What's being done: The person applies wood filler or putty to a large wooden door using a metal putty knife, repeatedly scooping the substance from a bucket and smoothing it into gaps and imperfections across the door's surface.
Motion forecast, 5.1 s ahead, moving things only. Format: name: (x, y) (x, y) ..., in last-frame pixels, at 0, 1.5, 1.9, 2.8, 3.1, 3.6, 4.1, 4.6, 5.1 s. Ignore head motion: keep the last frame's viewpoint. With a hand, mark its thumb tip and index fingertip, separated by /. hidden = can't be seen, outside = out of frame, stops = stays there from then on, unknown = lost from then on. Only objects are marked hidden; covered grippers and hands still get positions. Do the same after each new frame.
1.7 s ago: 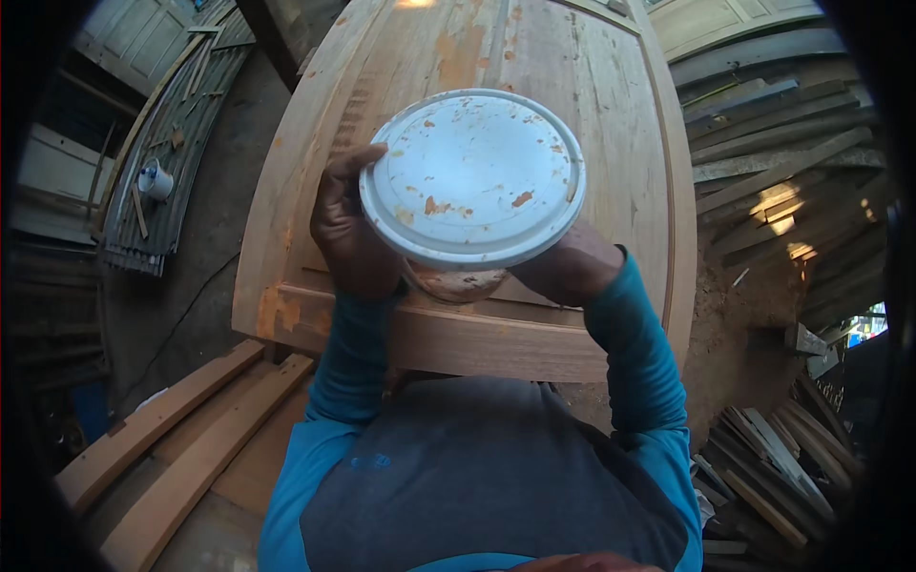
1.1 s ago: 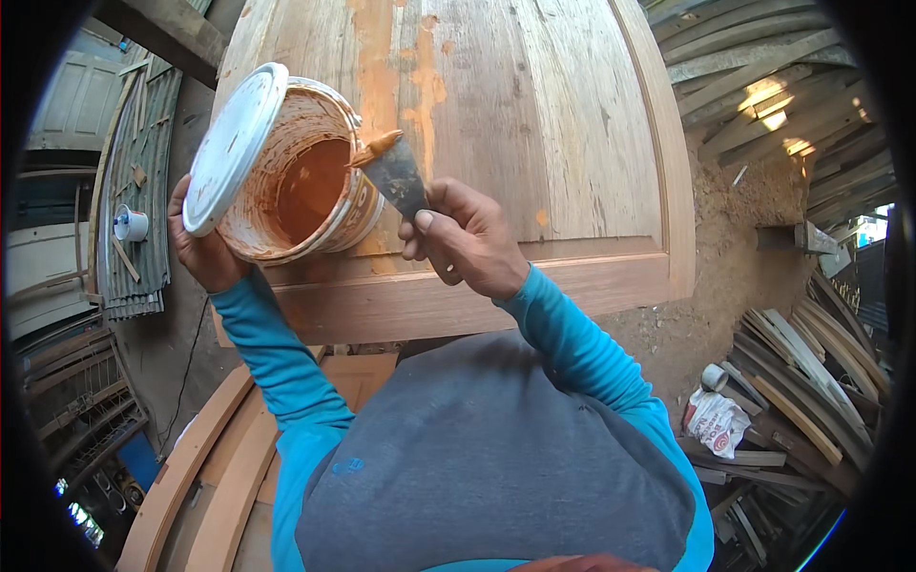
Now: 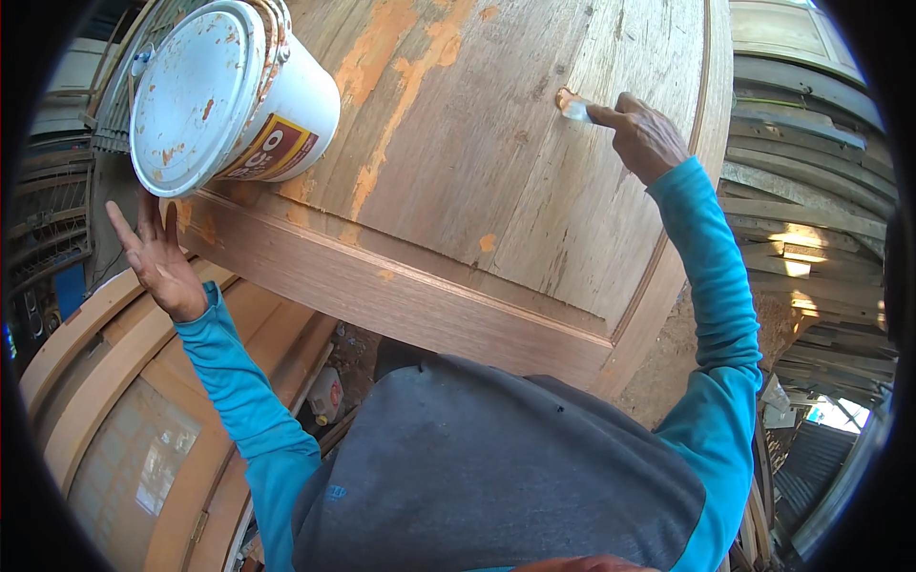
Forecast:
metal putty knife: (582, 112) (562, 145) (575, 97) (556, 223) (555, 200) (566, 187) (552, 142) (519, 275) (531, 278)
left hand: (127, 250)/(114, 200) (231, 218)/(223, 207) (233, 212)/(223, 202) (234, 214)/(224, 203) (232, 211)/(221, 200) (230, 217)/(222, 206) (231, 216)/(223, 205) stops
right hand: (624, 126)/(589, 109) (603, 161)/(575, 150) (603, 110)/(582, 94) (579, 232)/(553, 212) (584, 219)/(561, 194) (592, 203)/(573, 182) (564, 156)/(571, 155) (544, 295)/(523, 271) (553, 296)/(531, 272)

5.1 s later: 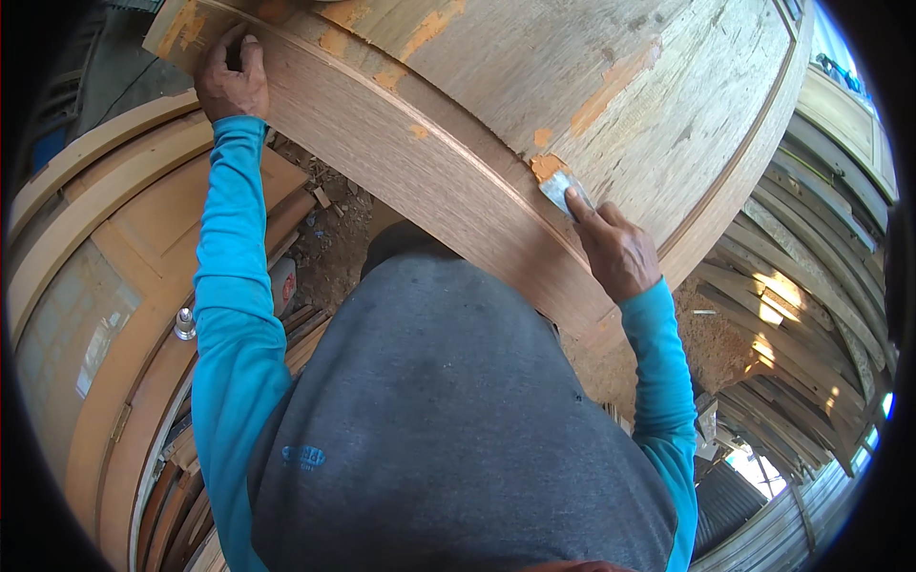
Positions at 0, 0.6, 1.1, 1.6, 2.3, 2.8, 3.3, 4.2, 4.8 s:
metal putty knife: (565, 193) (542, 161) (578, 164) (551, 204) (548, 178) (554, 176) (549, 207) (519, 191) (507, 180)
left hand: (252, 38)/(246, 28) (248, 36)/(240, 24) (246, 34)/(237, 24) (248, 36)/(241, 28) (247, 29)/(232, 27) (248, 30)/(234, 28) (251, 36)/(237, 25) (278, 68)/(267, 24) (285, 74)/(273, 22)
right hand: (583, 220)/(569, 186) (572, 197)/(551, 156) (604, 199)/(587, 164) (590, 212)/(567, 191) (588, 180)/(560, 165) (595, 176)/(567, 164) (579, 250)/(569, 209) (485, 222)/(524, 194) (473, 206)/(512, 185)

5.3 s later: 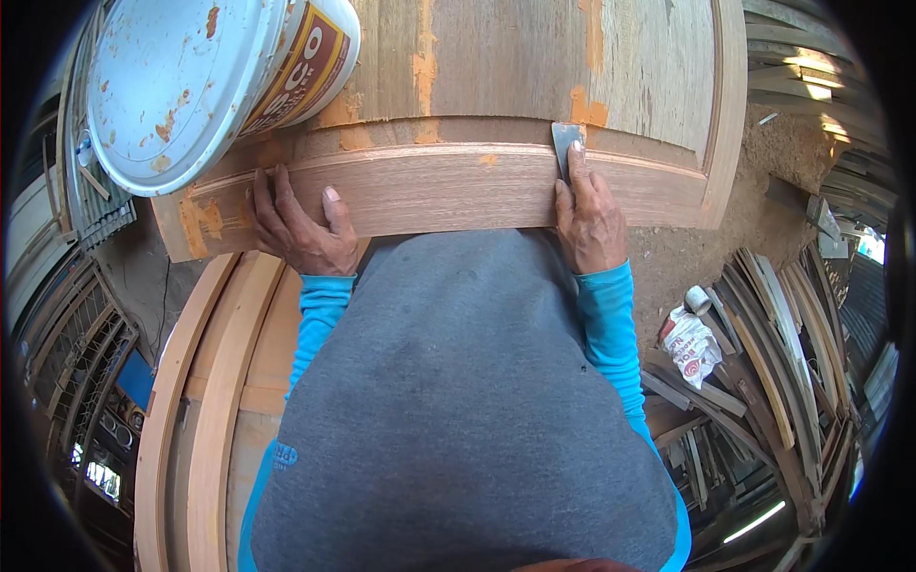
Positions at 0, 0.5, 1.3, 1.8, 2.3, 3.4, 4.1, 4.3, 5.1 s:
metal putty knife: (568, 147) (580, 149) (585, 140) (630, 116) (601, 94) (588, 51) outside outside (614, 91)
left hand: (331, 191)/(281, 165) (333, 188)/(282, 163) (332, 188)/(283, 162) (326, 180)/(282, 162) (294, 171)/(269, 164) (287, 176)/(265, 164) (285, 176)/(265, 163) (285, 177)/(265, 163) (293, 177)/(270, 162)
right hand: (561, 187)/(578, 144) (574, 189)/(585, 149) (582, 177)/(590, 142) (648, 145)/(649, 115) (602, 70)/(615, 66) (581, 34)/(597, 26) outside outside (632, 104)/(616, 78)

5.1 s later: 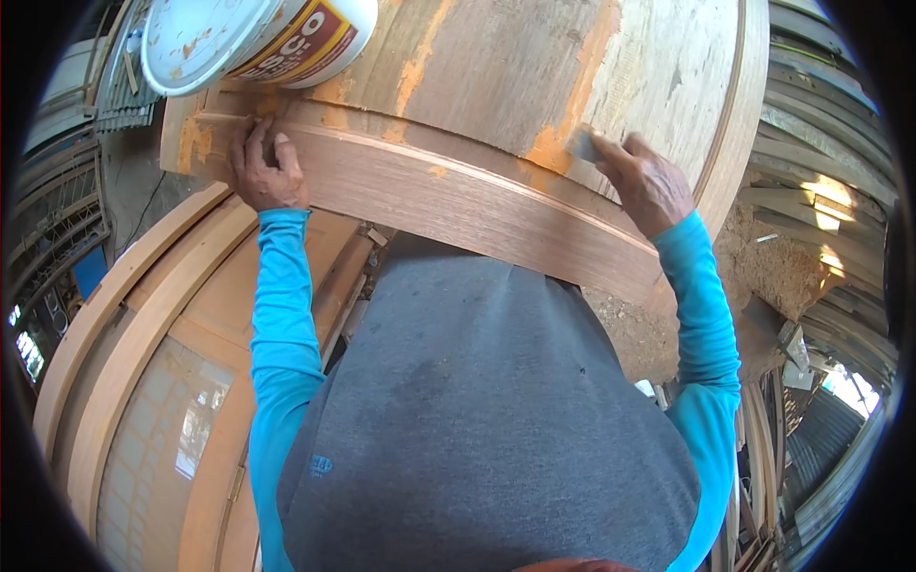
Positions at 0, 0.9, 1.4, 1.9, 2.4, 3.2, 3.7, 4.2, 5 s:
metal putty knife: (588, 147) (613, 91) (624, 166) (598, 293) (488, 330) (592, 300) (614, 165) (604, 138) (598, 169)
left hand: (279, 135)/(266, 116) (273, 137)/(262, 117) (281, 140)/(268, 118) (338, 178)/(338, 139) (378, 165)/(390, 133) (382, 165)/(390, 144) (379, 158)/(386, 144) stops
right hand: (602, 164)/(594, 136) (627, 116)/(621, 92) (630, 189)/(628, 169) (576, 296)/(610, 286) (498, 319)/(502, 313) (569, 312)/(565, 314) (619, 197)/(618, 174) (617, 173)/(611, 151) (606, 201)/(604, 180)

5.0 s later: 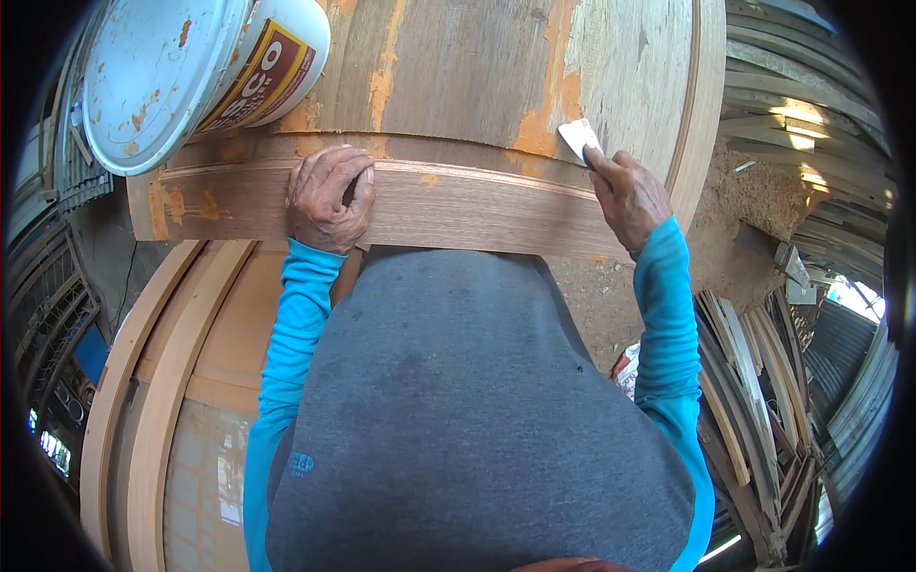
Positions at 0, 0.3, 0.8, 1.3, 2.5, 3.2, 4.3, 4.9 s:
metal putty knife: (584, 143) (588, 117) (626, 108) (595, 120) (502, 89) outside hidden (283, 15)
white plastic bucket lid: (162, 69) (162, 69) (162, 69) (162, 69) (159, 41) (70, 91) (67, 111) hidden
left hand: (363, 171)/(368, 160) (363, 169)/(368, 159) (358, 169)/(363, 159) (358, 168)/(359, 159) (185, 170)/(96, 75) (51, 235)/(60, 112) (60, 283)/(38, 173) (70, 144)/(75, 113)
right hand: (598, 173)/(591, 153) (617, 146)/(602, 121) (659, 133)/(632, 106) (642, 148)/(615, 118) (521, 130)/(515, 98) outside (257, 36)/(271, 24) (324, 53)/(314, 45)

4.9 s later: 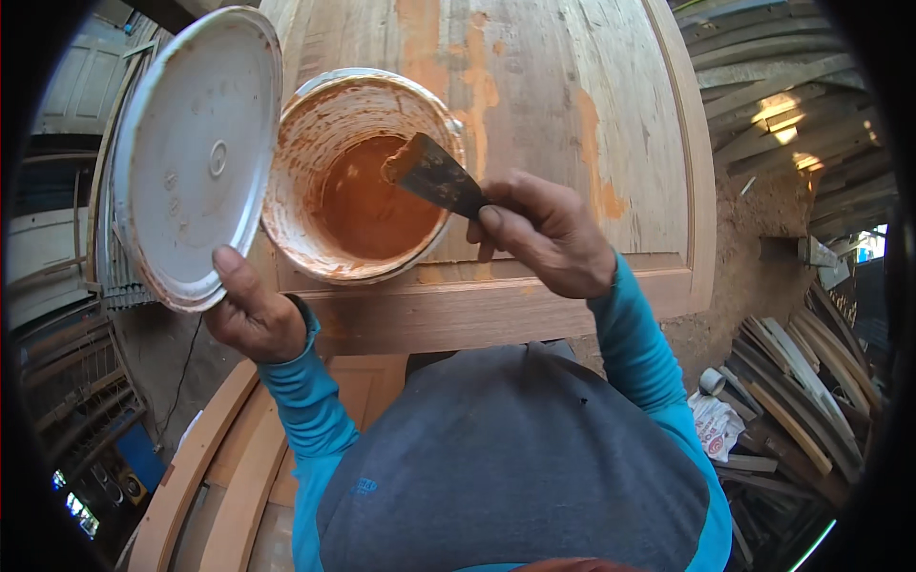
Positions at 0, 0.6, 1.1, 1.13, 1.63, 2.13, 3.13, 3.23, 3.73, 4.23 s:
metal putty knife: (444, 180) (593, 207) (610, 149) (611, 152) (608, 144) (623, 209) (607, 174) (614, 141) (628, 160) (606, 129)
white plastic bucket lid: (200, 157) (311, 165) (318, 186) stops
left hand: (224, 252)/(217, 222) (335, 261)/(307, 212) (296, 315)/(267, 284) (302, 318)/(272, 289) (357, 284)/(334, 274) (362, 285)/(338, 275) stops
right hand: (488, 215)/(469, 205) (604, 229)/(586, 222) (641, 165)/(620, 148) (642, 167)/(620, 150) (630, 159)/(626, 158) (642, 223)/(632, 208) (623, 179)/(613, 164) (625, 159)/(615, 144) (652, 180)/(637, 165) (612, 149)/(609, 140)

